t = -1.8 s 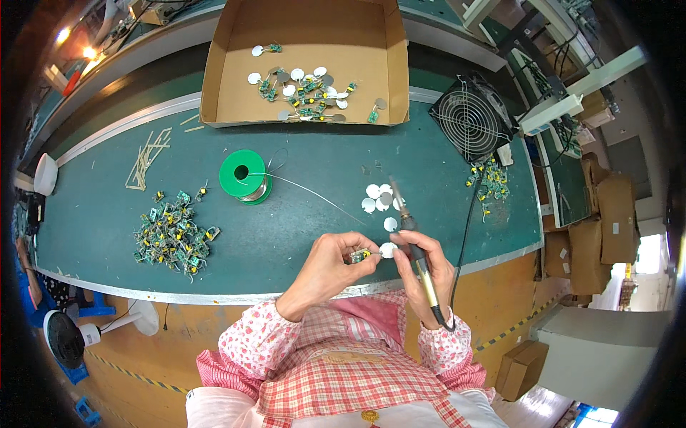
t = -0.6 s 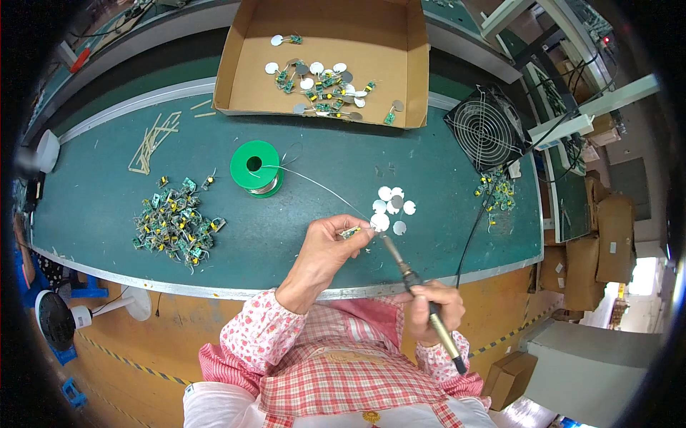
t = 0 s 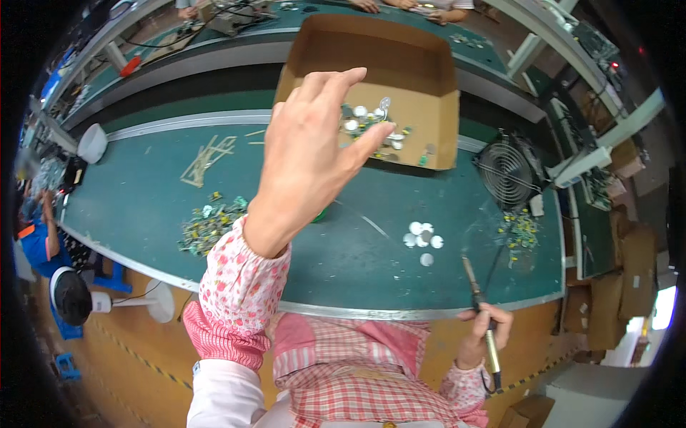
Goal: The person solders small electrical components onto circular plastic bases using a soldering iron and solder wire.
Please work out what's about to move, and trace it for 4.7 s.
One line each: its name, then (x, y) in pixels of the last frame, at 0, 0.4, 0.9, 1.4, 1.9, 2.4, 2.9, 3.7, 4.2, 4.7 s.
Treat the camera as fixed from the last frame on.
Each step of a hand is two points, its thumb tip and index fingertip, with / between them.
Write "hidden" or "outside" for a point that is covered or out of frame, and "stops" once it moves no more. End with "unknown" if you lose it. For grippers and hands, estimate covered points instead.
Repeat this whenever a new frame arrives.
soldering iron: (481, 309) (533, 310) (442, 297) (454, 288) (446, 253) (453, 276) (452, 279) (447, 301) (440, 299) (461, 288)
small green circuit board: hidden hidden (379, 291) (417, 298) (393, 285) (403, 290) (406, 289) (392, 263) stops
white round disc: (427, 260) (427, 260) (427, 260) (427, 260) (426, 257) (427, 285) (424, 287) (412, 256) stops
left hand: (375, 126)/(355, 82) (263, 204)/(259, 194) (377, 295)/(383, 284) (412, 301)/(412, 291) (397, 284)/(398, 281) (406, 290)/(405, 288) (411, 289)/(409, 287) (402, 258)/(404, 258) unknown
right hand: (482, 309)/(485, 302) (531, 313)/(532, 305) (421, 305)/(431, 294) (430, 292)/(440, 290) (424, 261)/(434, 254) (425, 288)/(440, 276) (423, 291)/(436, 283) (448, 304)/(446, 294) (443, 301)/(440, 292) (462, 289)/(460, 277)

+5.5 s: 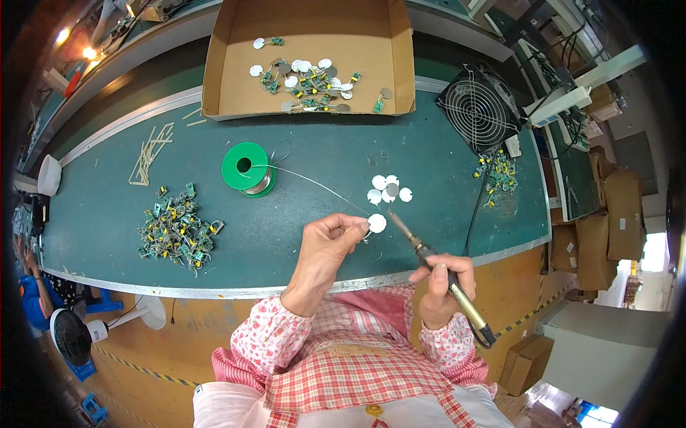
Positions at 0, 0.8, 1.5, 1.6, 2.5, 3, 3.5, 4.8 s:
soldering iron: (430, 261) (417, 263) (420, 223) (424, 223) (410, 232) (435, 255) (421, 265) (446, 254)
small green circuit board: (359, 231) (359, 227) (372, 244) (370, 248) (360, 251) (346, 225) (344, 219) hidden
white round disc: (376, 224) (378, 216) (394, 234) (397, 235) (388, 248) (373, 216) (371, 207) hidden
left hand: (365, 225)/(367, 227) (367, 219)/(368, 221) (380, 238)/(380, 236) (383, 242)/(384, 241) (377, 257)/(374, 253) (367, 228)/(367, 227) (366, 220)/(368, 219) (265, 117)/(239, 82)
right hand: (435, 262)/(431, 259) (419, 264)/(418, 260) (398, 237)/(415, 219) (402, 236)/(418, 218) (395, 247)/(404, 230) (436, 255)/(437, 251) (428, 267)/(425, 263) (450, 253)/(445, 248)

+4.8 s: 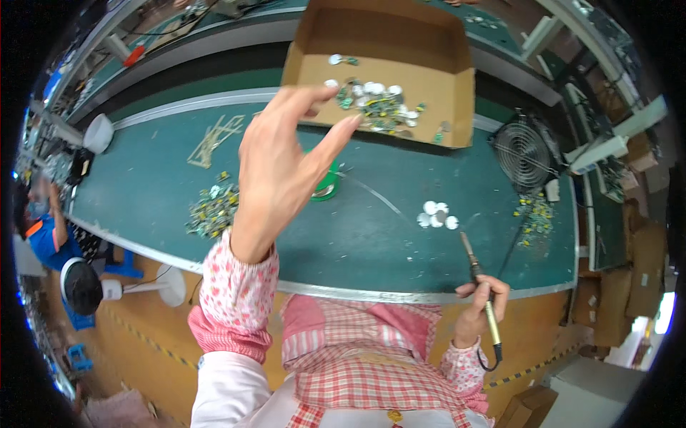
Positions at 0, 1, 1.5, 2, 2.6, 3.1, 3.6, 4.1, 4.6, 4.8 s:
soldering iron: (479, 281) (465, 254) (440, 224) (427, 220) (472, 223) (480, 250) (469, 255) (451, 237) (468, 266) (464, 264)
green solder wire spool: (326, 184) (326, 184) (326, 184) (321, 175) stops
handful of small circuit boards: hidden (362, 243) (370, 227) (341, 245) stops
small green circuit board: hidden hidden hidden hidden hidden hidden hidden (377, 239) (409, 250) (425, 272)
left hand: (347, 128)/(327, 92) (356, 223)/(356, 202) (367, 234)/(373, 221) (346, 204)/(330, 173) (334, 178)/(313, 146) (384, 231)/(391, 220) (417, 184)/(420, 176) (373, 241)/(378, 228) (409, 255)/(413, 244) (422, 278)/(424, 262)
right hand: (483, 280)/(479, 275) (452, 253)/(452, 246) (431, 233)/(433, 223) (405, 228)/(414, 222) (455, 232)/(459, 229) (469, 251)/(468, 245) (456, 254)/(459, 249) (436, 244)/(444, 234) (449, 267)/(454, 259) (441, 268)/(453, 260)

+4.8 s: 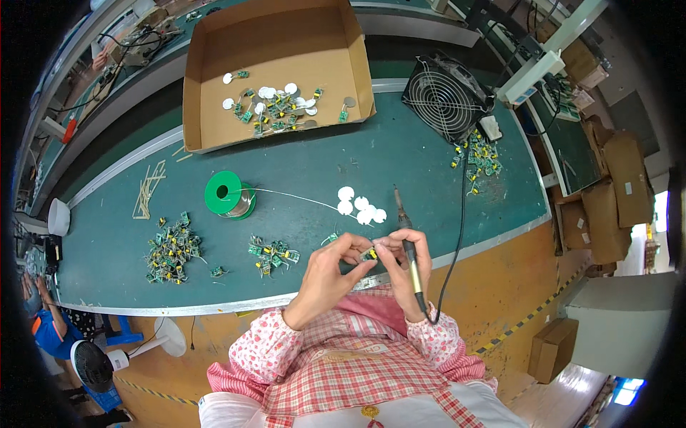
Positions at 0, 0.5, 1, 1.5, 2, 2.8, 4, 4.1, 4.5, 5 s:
soldering iron: (407, 234) (422, 242) (417, 231) (402, 212) (428, 234) (431, 232) (419, 279) (425, 278) (419, 235) (415, 233)
small green circuit board: (368, 255) (373, 253) (356, 261) (352, 254) (374, 255) (362, 248) hidden hidden (375, 254) (374, 261)
white round disc: hidden hidden hidden (375, 225) (393, 248) (389, 241) (386, 234) (386, 236) (395, 247) (399, 251)
left hand: (367, 262)/(364, 244) (370, 251)/(373, 243) (368, 263)/(368, 256) (360, 250)/(360, 250) (379, 252)/(377, 249) (378, 244)/(379, 240) (372, 239)/(377, 235) (371, 241)/(377, 236) (378, 247)/(382, 245) (391, 265)/(388, 262)
right hand: (383, 246)/(394, 234) (389, 255)/(405, 246) (389, 242)/(398, 235) (377, 227)/(387, 218) (395, 249)/(409, 241) (406, 246)/(415, 231) (423, 284)/(424, 275) (428, 284)/(429, 271) (398, 251)/(416, 228) (401, 249)/(409, 229)

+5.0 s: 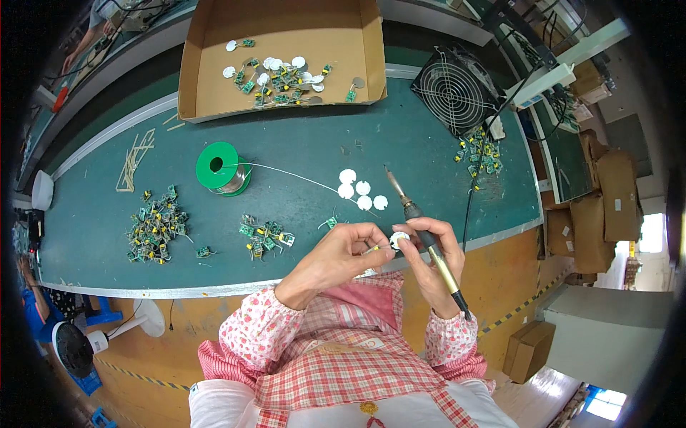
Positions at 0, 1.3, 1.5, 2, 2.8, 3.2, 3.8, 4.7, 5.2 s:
soldering iron: (418, 224) (428, 220) (451, 246) (435, 264) (455, 258) (457, 249) (409, 238) (420, 243) (403, 200)
small green circuit board: (373, 249) (369, 241) (359, 229) (352, 223) (351, 231) hidden hidden hidden hidden
white round disc: (400, 241) (398, 235) (388, 219) (382, 210) (379, 219) (316, 60) hidden hidden hidden
small green circuit board: (330, 223) (330, 223) (330, 223) (330, 223) (330, 223) (330, 223) (344, 226) (382, 254) (353, 258)
left hand: (391, 255)/(387, 252) (385, 245)/(384, 242) (379, 230)/(379, 228) (374, 218)/(374, 219) (371, 230)/(372, 233) (306, 91)/(285, 40) (350, 232)/(341, 219) (378, 256)/(380, 249) (362, 253)/(363, 250)
right hand: (402, 239)/(413, 219) (413, 235)/(421, 216) (449, 246)/(451, 235) (445, 270)/(439, 260) (466, 263)/(460, 249) (469, 250)/(459, 240) (400, 242)/(399, 235) (393, 259)/(408, 246) (386, 213)/(392, 202)

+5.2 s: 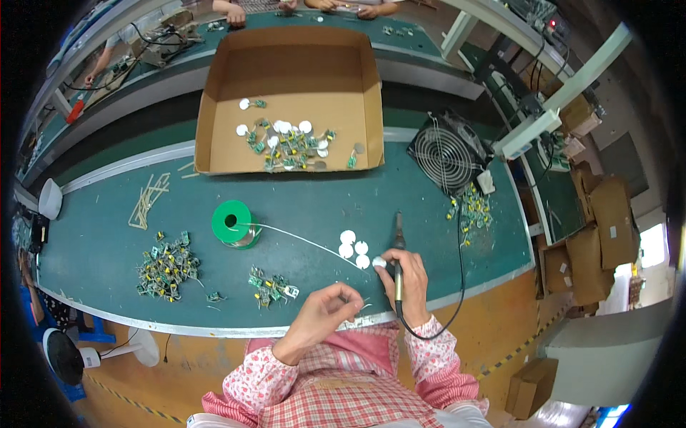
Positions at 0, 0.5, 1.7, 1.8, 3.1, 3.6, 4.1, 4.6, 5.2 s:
soldering iron: (399, 255) (413, 273) (420, 275) (422, 274) (433, 305) (412, 276) (411, 276) (410, 277) (416, 316)
small green circuit board: (352, 307) (360, 290) (358, 288) (357, 287) (351, 279) (365, 296) (364, 296) (363, 298) (351, 273)
white round disc: (379, 263) (386, 286) (384, 285) (382, 283) (377, 275) (388, 288) (390, 291) (390, 291) (376, 262)
left hand: (360, 303)/(361, 300) (371, 291)/(369, 287) (371, 286)/(372, 284) (370, 284)/(372, 282) (366, 277)/(369, 276) (378, 297)/(379, 290) (381, 296)/(379, 297) (378, 298)/(375, 293) (369, 270)/(369, 272)
right hand: (383, 266)/(388, 256) (388, 286)/(399, 274) (401, 288)/(406, 272) (404, 288)/(409, 272) (424, 312)/(429, 300) (395, 287)/(408, 272) (396, 289)/(408, 275) (395, 289)/(406, 274) (419, 319)/(426, 314)

